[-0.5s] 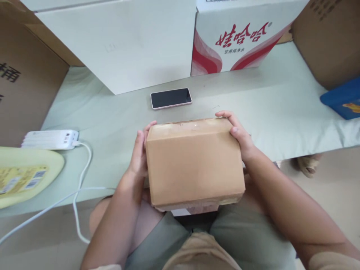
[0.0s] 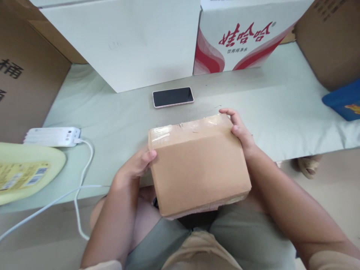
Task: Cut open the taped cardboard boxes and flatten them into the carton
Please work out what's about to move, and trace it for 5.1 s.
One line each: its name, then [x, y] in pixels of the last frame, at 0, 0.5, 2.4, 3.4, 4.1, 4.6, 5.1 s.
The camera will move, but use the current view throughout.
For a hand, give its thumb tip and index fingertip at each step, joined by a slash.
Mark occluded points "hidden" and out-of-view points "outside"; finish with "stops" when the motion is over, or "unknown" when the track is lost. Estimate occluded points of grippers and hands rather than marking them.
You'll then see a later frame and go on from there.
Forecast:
taped brown cardboard box: [199, 165] [195, 162] [177, 124] [170, 148] [359, 59] outside hidden
right hand: [229, 126]/[219, 113] [230, 119]/[226, 107] [183, 166]/[188, 165] [223, 127]/[215, 129] outside [339, 44]/[355, 42] [270, 76]/[270, 74]

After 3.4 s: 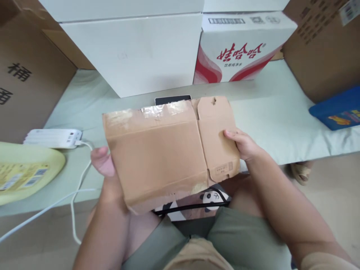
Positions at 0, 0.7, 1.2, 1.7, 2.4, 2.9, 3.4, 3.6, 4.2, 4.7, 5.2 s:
taped brown cardboard box: [172, 151] [333, 80] [344, 23] hidden hidden hidden hidden hidden hidden hidden hidden
taped brown cardboard box: hidden hidden hidden hidden outside [43, 39] outside hidden [125, 142] [116, 138] [102, 135]
left hand: [98, 140]/[120, 126] [96, 132]/[137, 123] [126, 126]/[152, 130] [115, 128]/[143, 130] [55, 149]/[61, 151] [52, 144]/[69, 150] outside outside [90, 126]/[102, 122] [48, 147]/[79, 152] [95, 133]/[94, 125]
right hand: [221, 133]/[214, 135] outside/[351, 140] [320, 64]/[332, 64] [263, 88]/[263, 86] [103, 107]/[96, 103] [53, 43]/[49, 40] [69, 111]/[63, 112] [106, 160]/[111, 163] [197, 175]/[192, 181] [187, 148]/[186, 152] [182, 153]/[177, 130]

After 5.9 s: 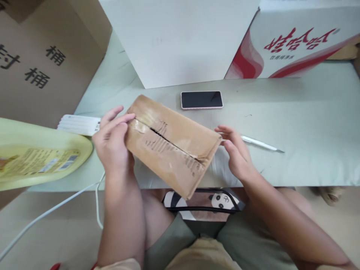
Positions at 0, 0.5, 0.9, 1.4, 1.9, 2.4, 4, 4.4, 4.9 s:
taped brown cardboard box: [172, 145] [208, 100] hidden [198, 143] [193, 145] [184, 144] [182, 148] [202, 173] hidden
white utility knife: [260, 143] [260, 143] [260, 143] [260, 143] [260, 143] hidden [251, 128] [330, 139] [308, 156]
left hand: [128, 126]/[134, 116] [145, 118]/[164, 132] [187, 150]/[176, 173] [160, 138]/[161, 125] [168, 138]/[171, 130] [168, 139]/[172, 130] [165, 140]/[164, 118] [184, 147]/[184, 125] [184, 148]/[185, 127]
right hand: [222, 141]/[214, 132] [235, 160]/[232, 120] [236, 154]/[229, 133] [217, 163]/[203, 155] [221, 166]/[203, 170] [240, 145]/[234, 132] [247, 130]/[245, 123] [305, 144]/[341, 141] unknown

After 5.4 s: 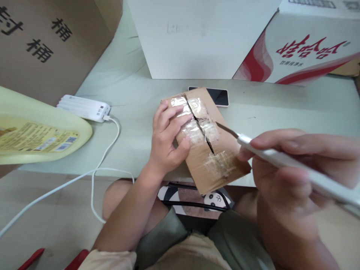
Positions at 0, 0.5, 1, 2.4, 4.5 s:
white utility knife: [292, 167] [248, 169] [241, 164] [263, 182] [306, 218]
right hand: [282, 178]/[262, 147] [220, 153]/[222, 157] [215, 152]/[211, 153] [230, 160]/[229, 168] [267, 200]/[271, 210]

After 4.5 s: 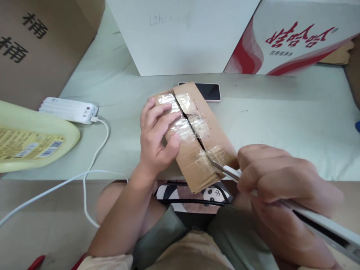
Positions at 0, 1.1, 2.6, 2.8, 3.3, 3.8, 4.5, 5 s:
white utility knife: [292, 210] [296, 206] [293, 142] [265, 131] [246, 136] [247, 134] [300, 129] [251, 132]
left hand: [177, 135]/[183, 116] [178, 136]/[182, 117] [176, 137]/[182, 118] [176, 137]/[182, 118] [176, 139]/[173, 107] [178, 135]/[162, 100] [175, 136]/[166, 106] [176, 136]/[165, 105]
right hand: [253, 195]/[258, 204] [241, 191]/[249, 206] [329, 130]/[320, 145] [237, 125]/[233, 124] [220, 131]/[214, 131] [218, 129]/[210, 126] [302, 107]/[285, 114] [227, 124]/[219, 122]

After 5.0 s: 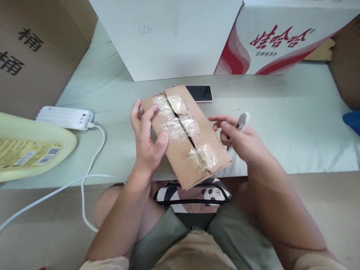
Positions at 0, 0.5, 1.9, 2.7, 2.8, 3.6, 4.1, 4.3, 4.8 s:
taped brown cardboard box: [187, 137] [180, 135] hidden [201, 150] [196, 147] [189, 143] [185, 142] stops
white utility knife: [238, 129] [242, 145] [298, 143] [293, 147] [273, 152] [230, 144] [218, 147] stops
left hand: [168, 137]/[157, 108] [156, 132]/[148, 102] unknown
right hand: [216, 123]/[210, 121] [223, 139]/[202, 127] [281, 138]/[253, 116] [295, 141]/[235, 122] [283, 146]/[227, 131] [206, 153]/[204, 140] [199, 153]/[193, 146] [197, 153]/[194, 145] [197, 151]/[194, 143]

